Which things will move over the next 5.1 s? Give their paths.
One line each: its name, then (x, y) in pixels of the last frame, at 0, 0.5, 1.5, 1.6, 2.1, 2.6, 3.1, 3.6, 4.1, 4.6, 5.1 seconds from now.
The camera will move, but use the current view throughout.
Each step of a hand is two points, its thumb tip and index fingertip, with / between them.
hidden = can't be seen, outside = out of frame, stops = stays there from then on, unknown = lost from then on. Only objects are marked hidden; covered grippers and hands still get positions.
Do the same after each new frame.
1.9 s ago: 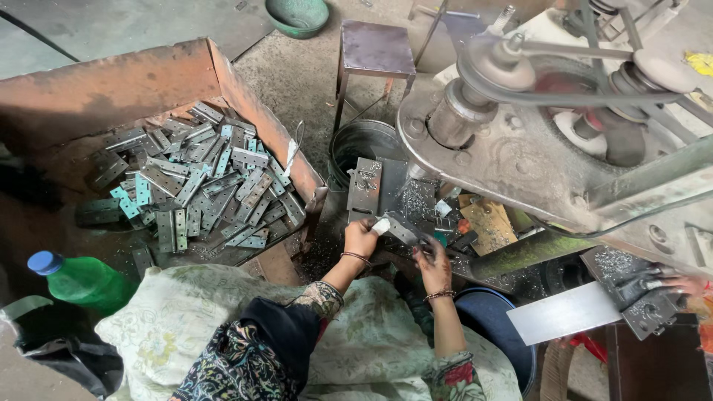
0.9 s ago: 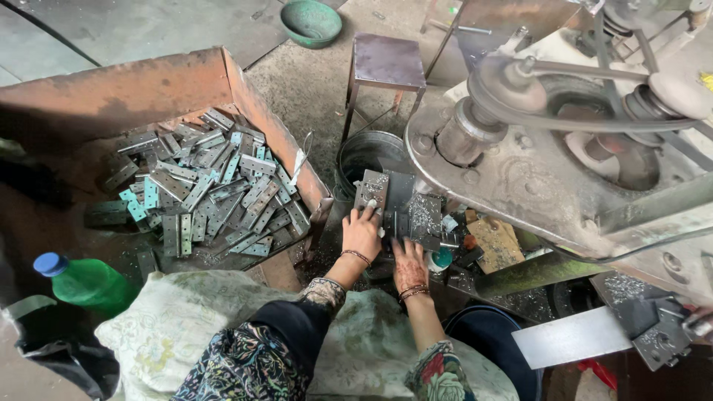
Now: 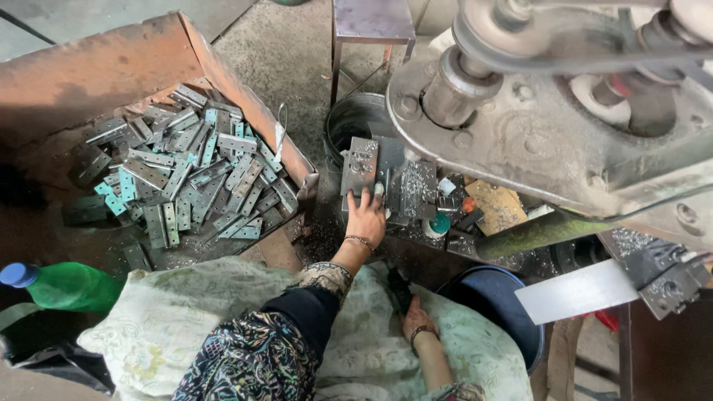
steel hinge with holes: (389, 187) (381, 182) (400, 157) (399, 156) (407, 147) (407, 147) (407, 147) (407, 147) (404, 146) (406, 141) (404, 135)
steel hinge with holes: hidden hidden hidden hidden hidden hidden (260, 163) (402, 182) (398, 183) (399, 176) (399, 169)
dark green drill press lever handle: (400, 292) (394, 297) (410, 287) (421, 285) (443, 272) (458, 284) (440, 282) (428, 267) (422, 266) (415, 284) (421, 271)
left hand: (381, 213)/(377, 205) (371, 209)/(370, 200) (393, 187)/(394, 175) (388, 188)/(392, 171) (282, 196)/(268, 184) (270, 173)/(265, 153) (273, 163)/(247, 159) (412, 230)/(412, 205) (401, 215)/(401, 200) (403, 210)/(405, 197) (398, 202)/(403, 191)
right hand: (412, 316)/(417, 291) (397, 321)/(411, 302) (413, 310)/(424, 289) (423, 306)/(436, 285) (446, 292)/(459, 268) (455, 299)/(465, 273) (442, 303)/(454, 280) (429, 289)/(441, 266) (425, 286)/(437, 266) (418, 305)/(430, 282) (420, 296)/(431, 284)

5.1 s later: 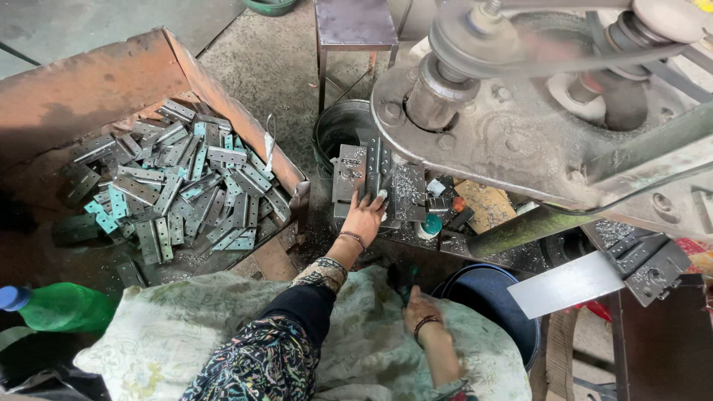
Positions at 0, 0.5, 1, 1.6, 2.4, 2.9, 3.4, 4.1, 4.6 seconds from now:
steel hinge with holes: (377, 183) (379, 177) (380, 172) (382, 164) (382, 209) (395, 206) (382, 203) (383, 194) (383, 185)
left hand: (376, 215)/(381, 204) (372, 210)/(371, 201) (372, 197)/(369, 192) (375, 183)/(373, 176) (369, 237)/(369, 227) (368, 215)/(368, 206) (370, 214)/(366, 194) (373, 220)/(372, 208) (374, 209)/(373, 197)
right hand: (401, 307)/(413, 294) (408, 305)/(419, 293) (410, 305)/(420, 291) (405, 310)/(417, 289) (405, 301)/(418, 286) (411, 236)/(418, 225) (391, 235)/(391, 218) (406, 315)/(414, 288) (408, 308)/(420, 285)

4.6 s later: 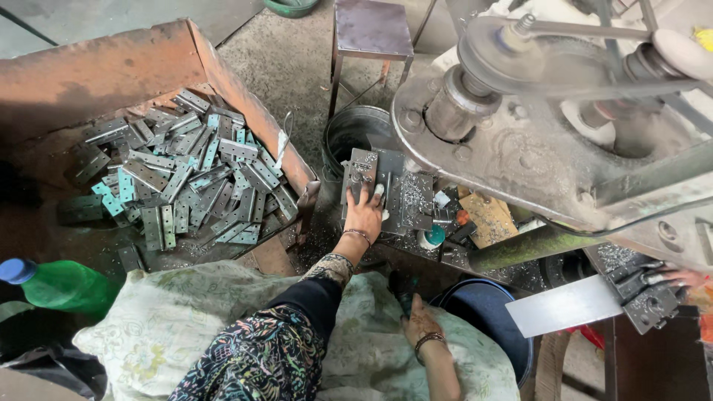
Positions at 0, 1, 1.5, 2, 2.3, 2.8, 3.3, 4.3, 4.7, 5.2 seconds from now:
steel hinge with holes: (389, 190) (387, 179) (391, 171) (389, 171) (389, 171) (389, 171) (389, 171) (389, 162) (391, 160) (393, 150)
steel hinge with holes: hidden hidden hidden hidden hidden (237, 202) (376, 203) (387, 195) (389, 191) (392, 183)
dark green drill press lever handle: (403, 293) (396, 297) (396, 298) (417, 293) (423, 294) (413, 289) (401, 284) (398, 297) (407, 291) (407, 294)
left hand: (377, 213)/(377, 202) (378, 201)/(376, 193) (382, 202)/(382, 190) (271, 203)/(259, 190) (262, 212)/(243, 198) (247, 199)/(220, 201) (363, 208)/(349, 188) (381, 221)/(378, 216) (378, 221)/(377, 209) (381, 210)/(379, 202)
right hand: (402, 315)/(416, 293) (401, 322)/(411, 300) (399, 324)/(410, 299) (420, 314)/(431, 287) (427, 317)/(437, 288) (416, 314)/(430, 287) (404, 307)/(417, 283) (399, 322)/(412, 299) (407, 316)/(421, 293) (409, 318)/(422, 293)

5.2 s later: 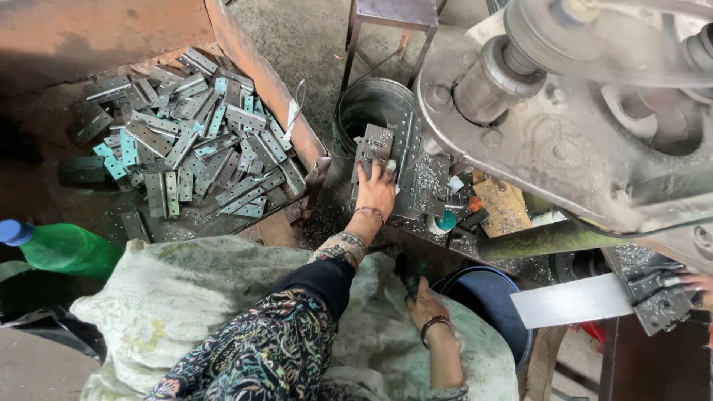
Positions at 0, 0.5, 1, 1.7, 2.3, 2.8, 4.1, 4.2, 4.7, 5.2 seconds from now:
steel hinge with holes: (404, 162) (405, 154) (406, 148) (399, 202) (434, 195) (398, 194) (402, 168) (402, 164) (403, 156) (406, 150)
left hand: (392, 190)/(390, 181) (395, 176)/(390, 171) (396, 167)/(393, 159) (383, 221)/(388, 206) (403, 194)/(406, 187) (378, 202)/(383, 184) (389, 196)/(386, 186) (390, 186)/(389, 171) (393, 174)/(391, 162) (386, 180)/(390, 164)
right hand: (410, 299)/(426, 276) (406, 300)/(422, 277) (398, 303)/(412, 282) (412, 282)/(425, 266) (447, 211)/(458, 200) (394, 231)/(388, 221) (400, 307)/(415, 289) (408, 304)/(424, 283) stops

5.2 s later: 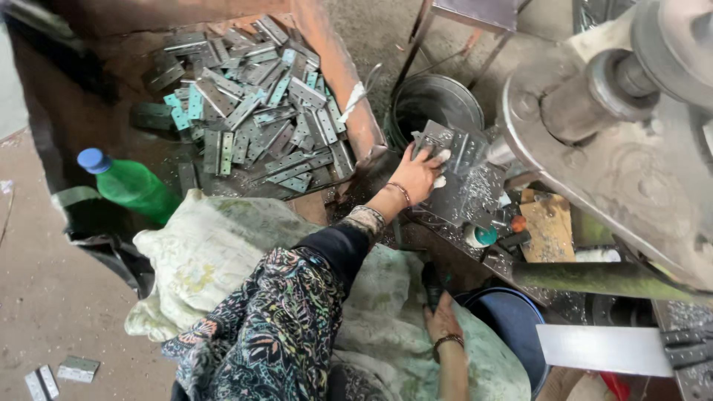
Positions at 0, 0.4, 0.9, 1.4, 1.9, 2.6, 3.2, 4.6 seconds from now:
steel hinge with holes: hidden hidden hidden hidden (327, 120) (438, 192) (444, 184) (446, 178)
dark green drill press lever handle: (432, 285) (451, 287) (452, 290) (448, 282) (442, 278) (430, 277) stops
left hand: (433, 180)/(440, 165) (310, 158)/(303, 147) (314, 169)/(311, 167) (307, 176)/(296, 166) (336, 133)/(318, 113) (423, 226)/(428, 199) (428, 212)/(424, 202) (431, 212)/(428, 209)
right hand: (426, 307)/(447, 287) (447, 305)/(466, 284) (448, 307)/(466, 288) (444, 302)/(462, 285) (436, 298)/(456, 281) (424, 296)/(445, 281) (433, 294)/(451, 281) (427, 298)/(445, 281)

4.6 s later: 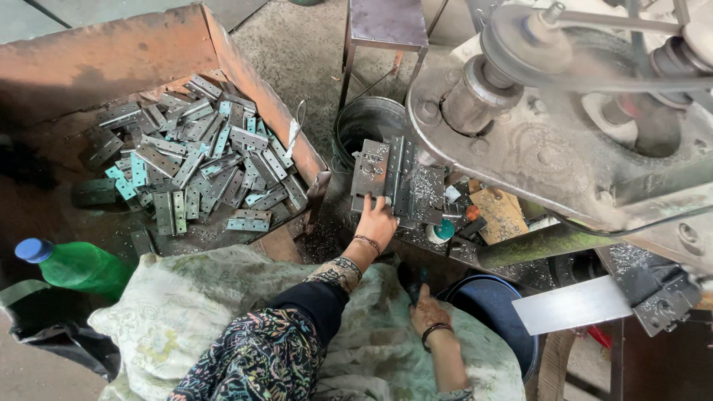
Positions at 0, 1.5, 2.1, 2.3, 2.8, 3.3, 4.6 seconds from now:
steel hinge with holes: (397, 189) (400, 170) (401, 166) (403, 162) (398, 168) (396, 208) (397, 196)
dark green drill press lever handle: (410, 282) (415, 279) (412, 281) (400, 294) (408, 281) (408, 272) (406, 285)
left hand: (391, 224)/(388, 222) (391, 195)/(389, 190) (393, 188)/(391, 182) (395, 182)/(391, 175) (388, 190)/(387, 182) (383, 235)/(384, 226) (387, 219)/(383, 212)
right hand: (409, 307)/(422, 286) (417, 306)/(431, 288) (408, 303)/(424, 294) (399, 308)/(416, 289) (403, 298)/(420, 287) (404, 285)/(422, 277) (401, 303)/(419, 278)

